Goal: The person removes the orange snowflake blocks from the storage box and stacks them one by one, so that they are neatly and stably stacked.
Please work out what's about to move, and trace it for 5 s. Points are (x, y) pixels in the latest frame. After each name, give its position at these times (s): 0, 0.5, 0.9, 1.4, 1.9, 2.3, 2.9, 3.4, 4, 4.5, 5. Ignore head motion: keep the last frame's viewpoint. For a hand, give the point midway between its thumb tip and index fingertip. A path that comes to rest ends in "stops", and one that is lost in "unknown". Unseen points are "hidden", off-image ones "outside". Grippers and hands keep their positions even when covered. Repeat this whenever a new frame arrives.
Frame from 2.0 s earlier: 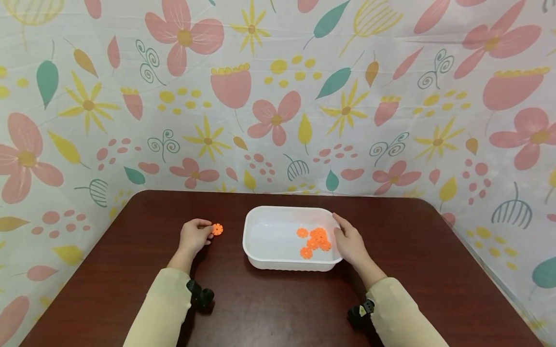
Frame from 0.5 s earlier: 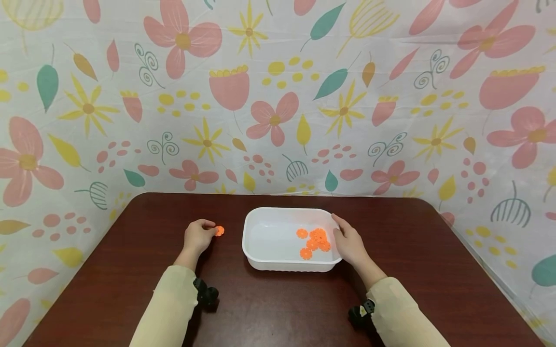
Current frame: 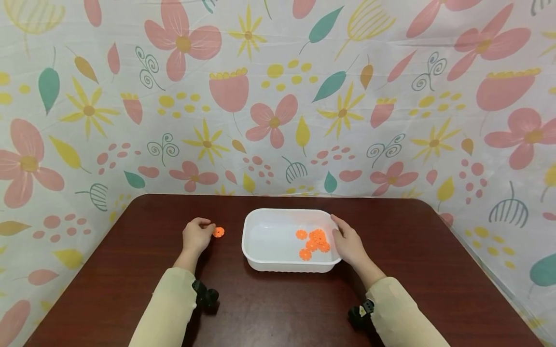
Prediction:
orange snowflake block: (305, 254) (305, 254) (305, 254) (305, 254) (305, 254) (305, 254) (305, 254) (305, 254) (299, 249) stops
left hand: (222, 223) (240, 212) (254, 212) (270, 214) (289, 218) (303, 222) (309, 234) (308, 244) (308, 251) stops

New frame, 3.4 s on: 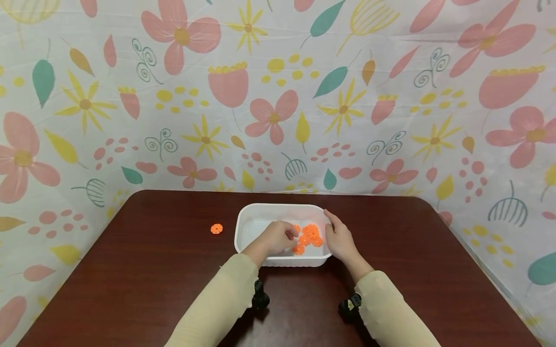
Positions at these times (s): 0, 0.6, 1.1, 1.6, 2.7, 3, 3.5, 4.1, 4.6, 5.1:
orange snowflake block: (299, 250) (298, 247) (297, 248) (295, 246) (294, 234) (290, 231) (281, 227) (269, 220) (262, 217) (252, 214)
left hand: (307, 242) (307, 248) (305, 249) (303, 247) (302, 236) (300, 234) (291, 228) (279, 220) (272, 216) (263, 212)

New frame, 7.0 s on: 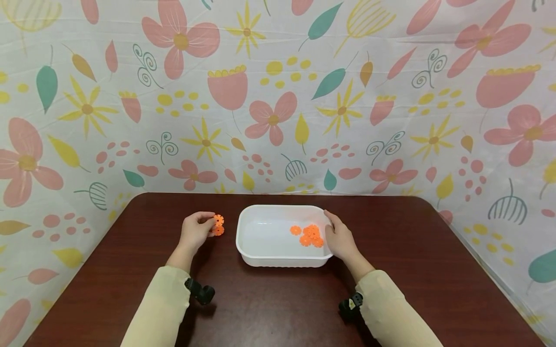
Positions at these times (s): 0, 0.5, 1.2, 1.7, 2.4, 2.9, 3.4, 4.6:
left hand: (224, 217) (223, 222) (223, 227) (223, 227) (222, 226) (224, 220) (239, 213) (275, 211)

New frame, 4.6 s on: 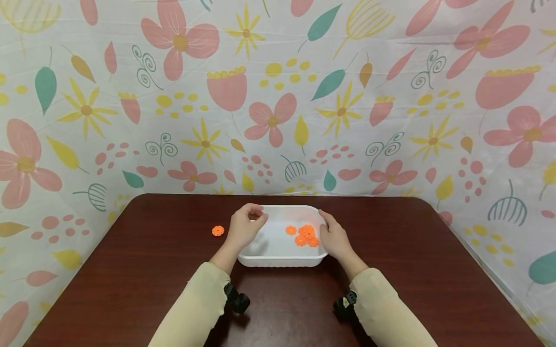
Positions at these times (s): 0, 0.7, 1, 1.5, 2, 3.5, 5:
orange snowflake block: (291, 230) (291, 230) (291, 230) (291, 230) (291, 229) (289, 230) (276, 222)
left hand: (275, 212) (296, 213) (302, 214) (300, 225) (299, 228) (296, 231) (285, 219)

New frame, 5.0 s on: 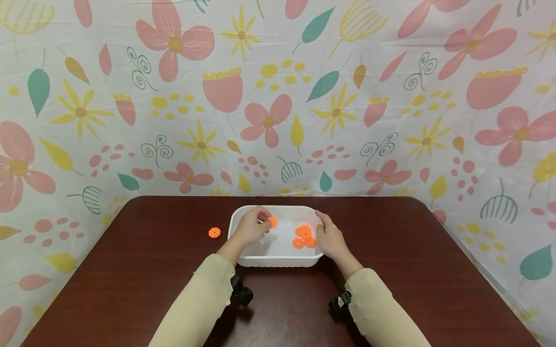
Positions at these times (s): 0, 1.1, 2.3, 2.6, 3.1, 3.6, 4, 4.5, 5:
orange snowflake block: (272, 222) (253, 217) (227, 212) (223, 214) (217, 219) (213, 223) (213, 226) (213, 229) (214, 231)
left hand: (281, 220) (262, 214) (233, 210) (229, 212) (222, 216) (218, 219) (217, 223) stops

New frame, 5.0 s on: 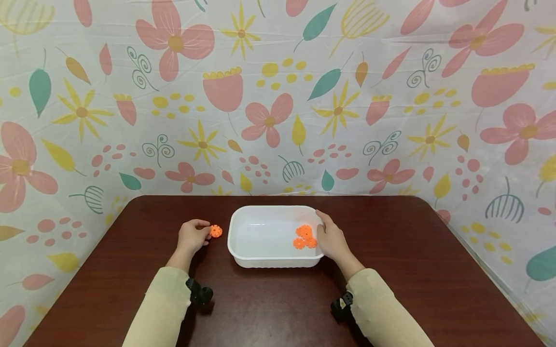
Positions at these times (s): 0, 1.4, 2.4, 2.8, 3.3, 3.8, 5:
left hand: (219, 226) (218, 221) (245, 210) (261, 212) (276, 217) (292, 223) (308, 236)

